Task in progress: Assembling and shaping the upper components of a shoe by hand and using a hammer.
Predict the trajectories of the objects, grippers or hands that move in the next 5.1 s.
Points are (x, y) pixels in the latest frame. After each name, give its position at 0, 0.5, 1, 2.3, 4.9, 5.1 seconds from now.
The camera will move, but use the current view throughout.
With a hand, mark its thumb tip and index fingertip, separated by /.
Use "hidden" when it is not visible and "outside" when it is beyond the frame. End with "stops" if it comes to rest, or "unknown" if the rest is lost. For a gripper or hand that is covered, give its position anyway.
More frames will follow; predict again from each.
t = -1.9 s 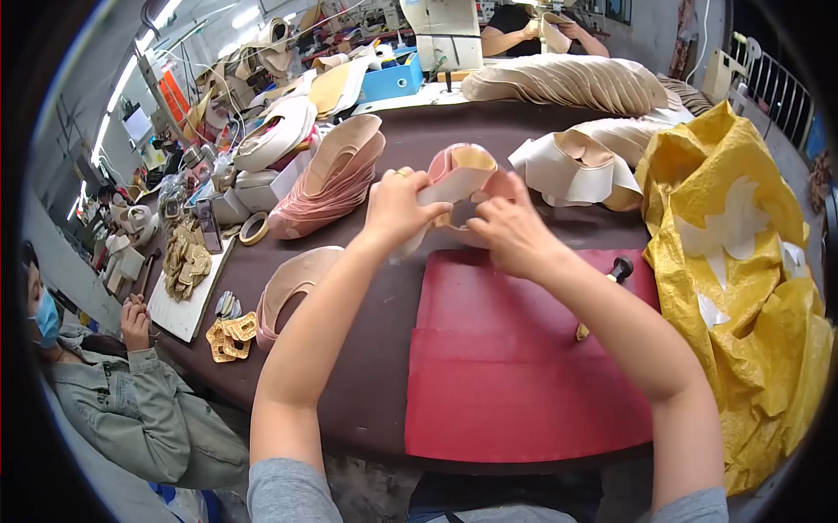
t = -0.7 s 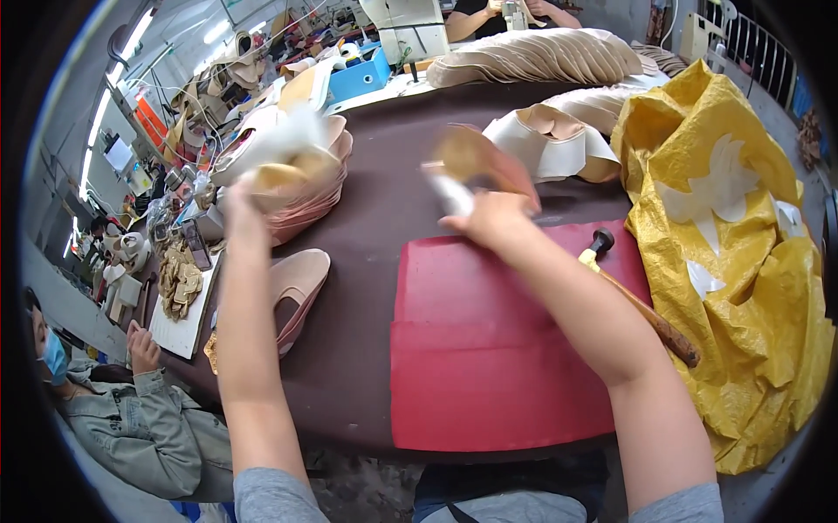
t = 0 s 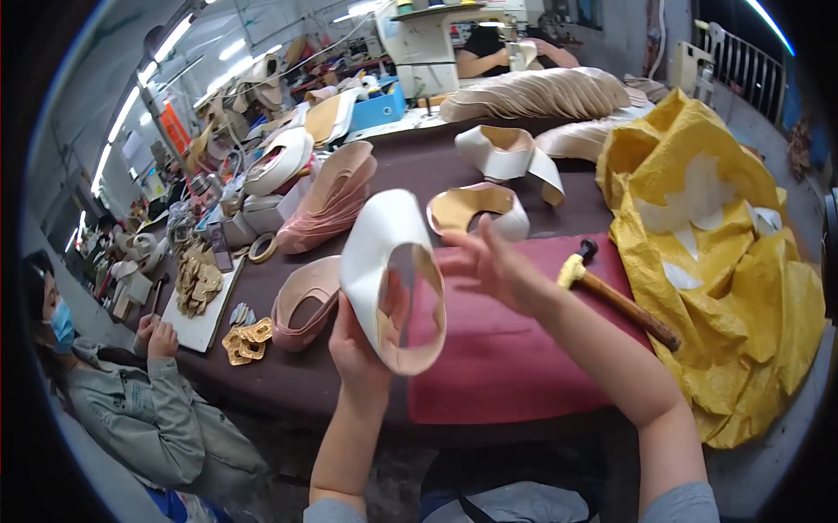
pink shoe upper with white backing and beige lining: (390, 268) (490, 394) (528, 386) stops
thin white toe reinforcement piece: (681, 276) (681, 276) (678, 274) (722, 230) (529, 295) (545, 298)
yellow woven sack: (707, 261) (707, 261) (707, 261) (729, 266) (717, 280) (717, 280)
left hand: (343, 293)/(371, 271) (410, 363)/(431, 348) (503, 305)/(508, 255) (675, 279)/(670, 283) (493, 313)/(496, 290) (509, 320)/(513, 289)
right hand: (469, 222)/(441, 238) (505, 345)/(504, 345) (680, 279)/(678, 281) (735, 247)/(733, 239) (725, 257)/(732, 221) (615, 290)/(607, 261)

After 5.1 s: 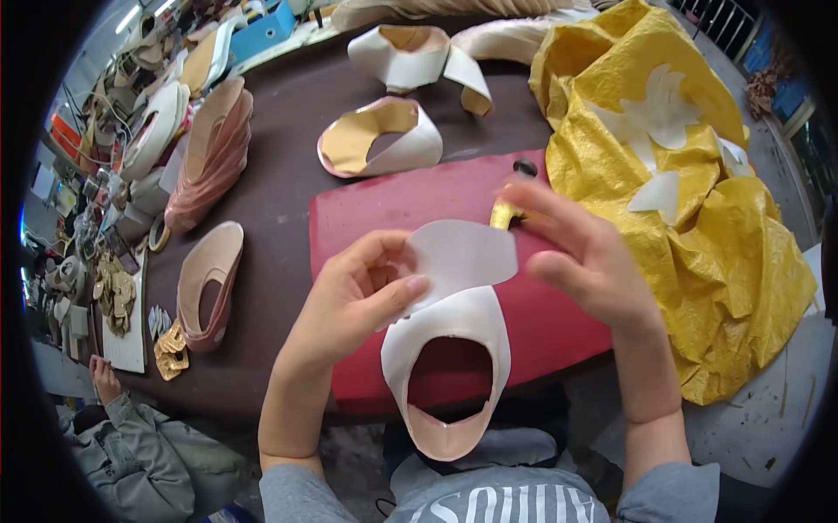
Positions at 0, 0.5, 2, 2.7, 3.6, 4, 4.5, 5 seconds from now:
pink shoe upper with white backing and beige lining: (446, 366) (452, 376) (443, 375) (446, 369) (365, 457) (259, 409) (351, 373) (365, 303)
thin white toe reinforcement piece: (458, 259) (455, 327) (432, 344) hidden hidden hidden hidden hidden
left hand: (415, 291)/(415, 246) (423, 346)/(414, 315) (420, 391)/(383, 336) (423, 427)/(404, 414) (340, 416)/(324, 397) (215, 430)/(222, 404) (358, 391)/(364, 365) (352, 333)/(365, 277)
right hand: (554, 242)/(541, 201) (503, 336)/(499, 334) (488, 383)/(480, 354) (510, 325)/(494, 312) (394, 502)/(379, 508) (362, 300)/(364, 287) (401, 274)/(400, 249) (396, 198)/(392, 236)

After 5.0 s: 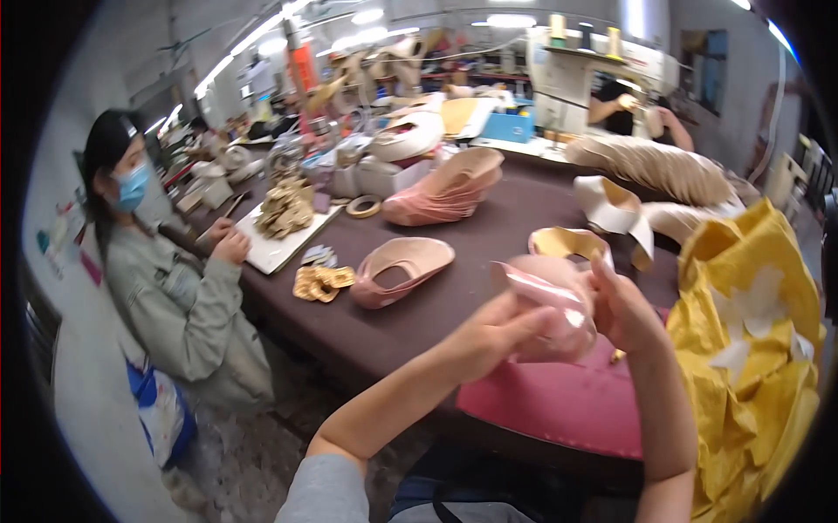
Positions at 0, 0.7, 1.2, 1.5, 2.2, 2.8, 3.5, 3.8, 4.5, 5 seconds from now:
pink shoe upper with white backing and beige lining: (547, 307) (534, 305) (493, 330) (517, 347) (567, 344) (534, 342) (525, 338) (527, 334) (532, 330) (549, 332)
left hand: (542, 311)/(556, 291) (533, 367)/(544, 350) (493, 375)/(504, 361) (498, 374)/(502, 359) (555, 392)/(558, 384) (528, 376)/(528, 367) (548, 406)/(552, 382) (551, 408)/(560, 385) (561, 403)/(573, 380) (572, 389)/(579, 374)
right hand: (587, 262)/(573, 284) (561, 282)/(562, 285) (552, 350)/(548, 336) (571, 376)/(570, 374) (595, 389)/(596, 385) (556, 371)/(551, 368) (614, 355)/(599, 344) (621, 346)/(609, 339) (620, 358)/(616, 355) (605, 358)/(606, 358)

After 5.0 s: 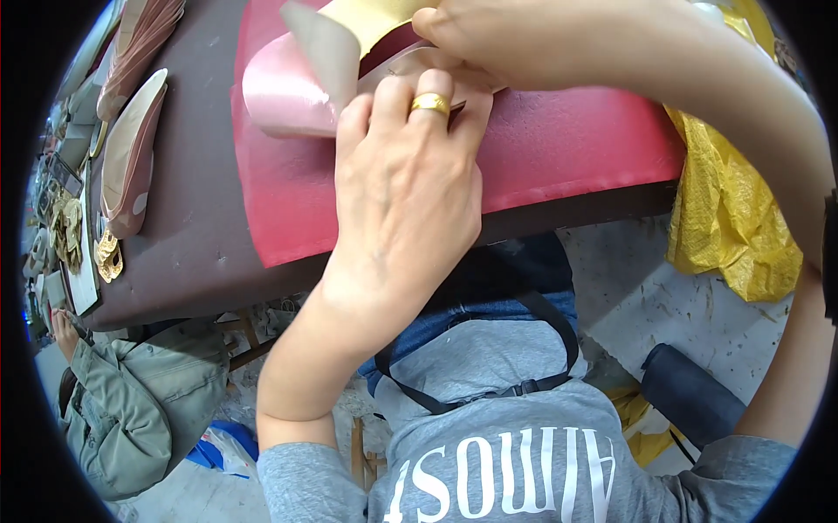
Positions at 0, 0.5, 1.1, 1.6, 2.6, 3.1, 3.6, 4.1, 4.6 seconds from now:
pink shoe upper with white backing and beige lining: (354, 65) (309, 96) (294, 122) (332, 113) (333, 97) (350, 103) (374, 103) (372, 100) (390, 82)
left hand: (458, 134)/(455, 102) (381, 212)/(387, 177) (381, 211)/(391, 168) (377, 211)/(389, 164) (402, 212)/(410, 172) (390, 221)/(404, 172) (400, 227)/(414, 169) (409, 235)/(419, 179) (430, 202)/(447, 147)
right hand: (491, 57)/(494, 57) (421, 99)/(430, 97) (422, 115)/(439, 97) (454, 95)/(474, 76) (437, 142)/(441, 134) (474, 126)/(480, 112) (505, 121)/(511, 109) (522, 120)/(531, 112) (490, 124)/(499, 114)

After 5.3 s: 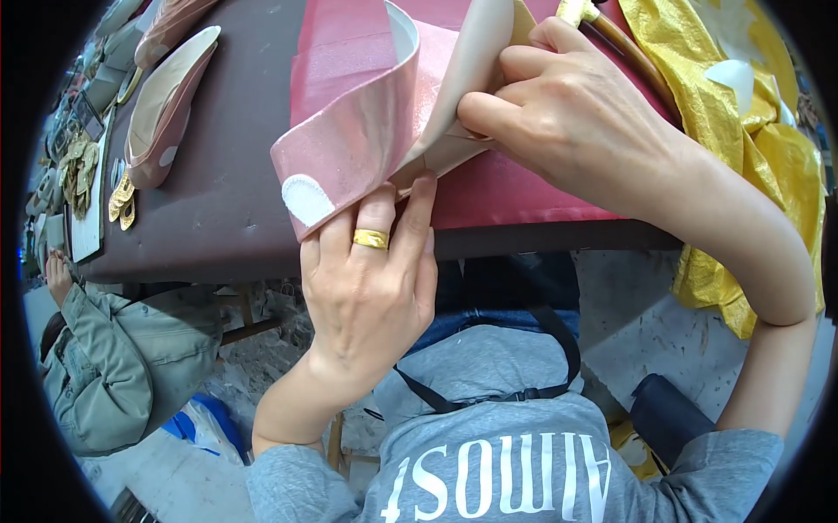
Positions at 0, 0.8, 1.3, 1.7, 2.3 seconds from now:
pink shoe upper with white backing and beige lining: (399, 118) (434, 110) (432, 92) (369, 163) (492, 152)
left hand: (411, 239)/(411, 179) (473, 212)/(463, 155) (520, 202)/(519, 143) (485, 244)/(476, 185) (444, 133)/(441, 125)
right hand: (484, 127)/(503, 127) (513, 111)/(512, 102) (527, 116)/(522, 96) (451, 132)/(423, 115) (532, 134)/(534, 122)

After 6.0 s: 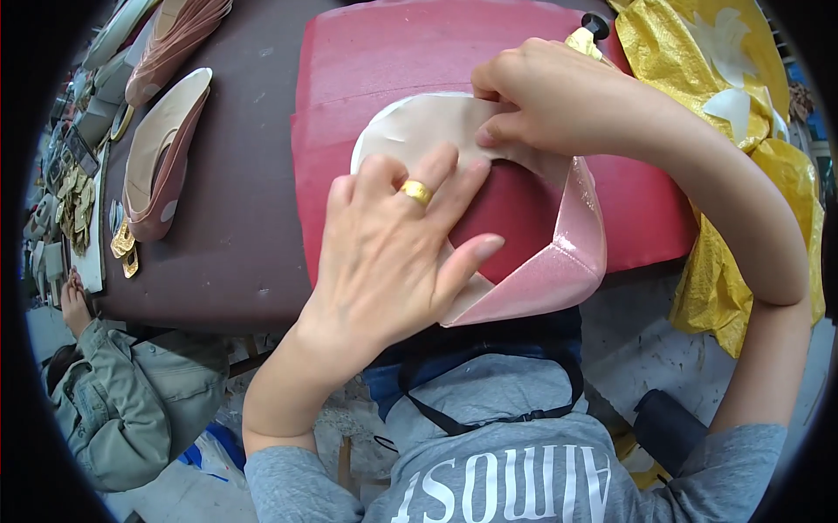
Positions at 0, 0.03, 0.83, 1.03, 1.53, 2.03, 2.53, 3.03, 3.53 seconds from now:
pink shoe upper with white backing and beige lining: (484, 203) (484, 204) (489, 203) (490, 201) (494, 202) (442, 125) (430, 152) (434, 166) (429, 212)
left hand: (478, 253)/(445, 179) (479, 245)/(448, 173) (489, 209)/(482, 148) (488, 209)/(485, 152) (435, 161)/(443, 116) (426, 275)/(424, 258) (413, 274)/(433, 280) (361, 262)/(383, 246) (267, 289)/(283, 285)
right hand: (505, 132)/(518, 115) (506, 132)/(518, 115) (537, 144)/(545, 128) (545, 149)/(546, 129) (546, 146)/(505, 92) (529, 214)/(505, 182) (479, 218)/(460, 206) (451, 203)/(430, 181) (472, 236)/(448, 226)

